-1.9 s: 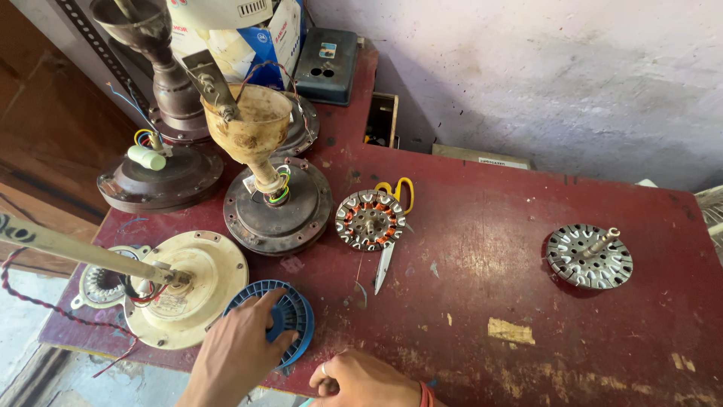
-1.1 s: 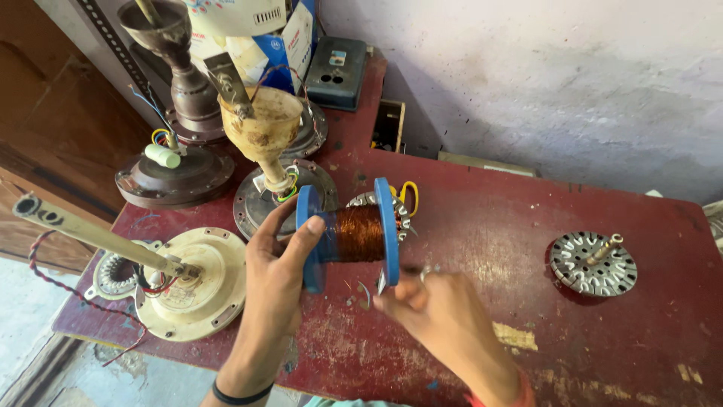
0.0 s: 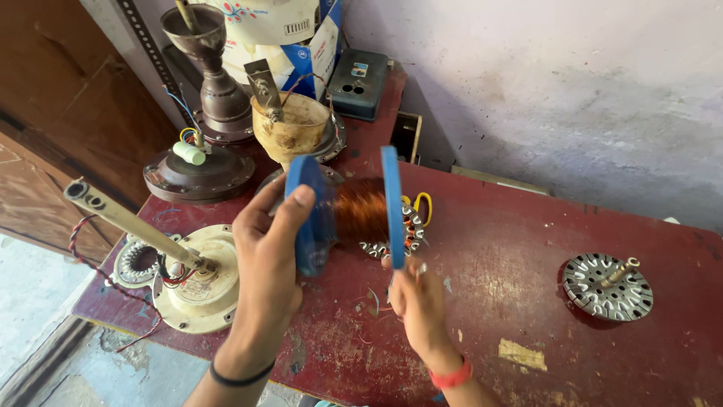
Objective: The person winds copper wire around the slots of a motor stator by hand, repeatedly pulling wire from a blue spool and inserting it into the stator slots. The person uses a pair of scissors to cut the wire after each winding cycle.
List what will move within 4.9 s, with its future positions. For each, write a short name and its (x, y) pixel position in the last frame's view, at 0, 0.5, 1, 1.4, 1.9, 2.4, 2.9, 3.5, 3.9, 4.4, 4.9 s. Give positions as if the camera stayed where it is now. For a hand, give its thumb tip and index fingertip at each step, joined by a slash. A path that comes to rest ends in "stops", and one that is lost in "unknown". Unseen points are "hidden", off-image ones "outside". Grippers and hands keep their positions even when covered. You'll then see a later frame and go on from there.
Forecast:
blue spool of copper wire: (348, 211) (357, 287) (316, 253) (331, 310) (284, 307) (296, 314) stops
motor stator with copper windings: (393, 231) (393, 231) (393, 231) (393, 231) (393, 231) (393, 231) (374, 221) (372, 218) (375, 221) (374, 223) (371, 225)
left hand: (308, 192)/(309, 168) (327, 242)/(346, 220) (273, 218)/(293, 206) (329, 293)/(320, 242) (319, 330)/(295, 270) (365, 208)/(361, 190) (385, 206)/(388, 192) (385, 205)/(387, 196) (385, 207)/(387, 184) stops
right hand: (390, 276)/(380, 274) (381, 270)/(376, 263) (349, 279)/(342, 281) (360, 248)/(357, 243) (403, 229)/(406, 224) (404, 211)/(404, 207) (404, 203)/(407, 199) (392, 201)/(407, 180) (390, 207)/(404, 190) (399, 218)/(409, 213) (397, 196)/(395, 201)

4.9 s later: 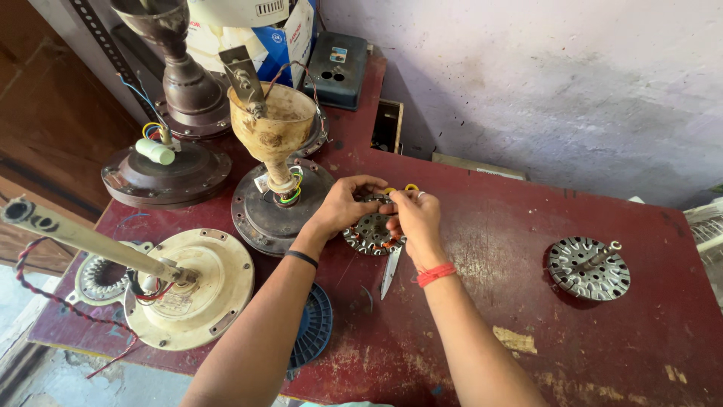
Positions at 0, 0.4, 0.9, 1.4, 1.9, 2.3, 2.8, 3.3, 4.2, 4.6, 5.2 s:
left hand: (380, 207)/(385, 186) (380, 211)/(384, 182) (378, 231)/(394, 195) (380, 217)/(391, 203) (377, 205)/(378, 194) (384, 212)/(375, 214) (381, 224)/(386, 224) (362, 290)/(368, 291) (372, 270)/(376, 277) (369, 260)/(378, 262) (373, 288)/(374, 291)
right hand: (395, 193)/(393, 198) (385, 196)/(385, 198) (410, 211)/(406, 213) (367, 209)/(365, 212) (381, 280)/(378, 279) (367, 326)/(364, 326) (356, 348)/(355, 348) (385, 215)/(383, 215) (386, 225)/(384, 223) (375, 329)/(372, 332) (388, 232)/(384, 228)

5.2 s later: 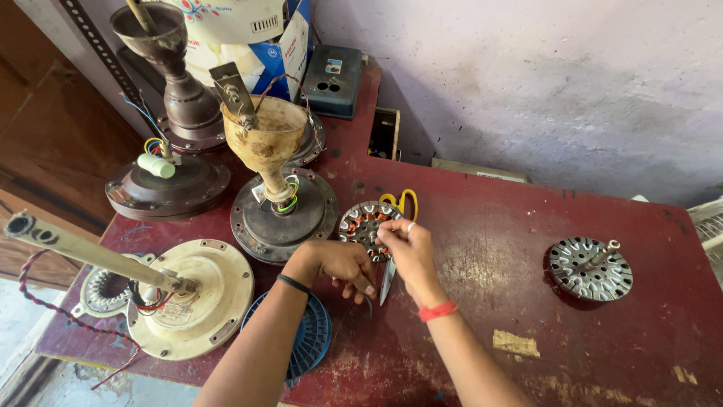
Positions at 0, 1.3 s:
left hand: (370, 292)/(372, 295) (377, 262)/(376, 269)
right hand: (383, 236)/(380, 232) (389, 299)/(382, 299)

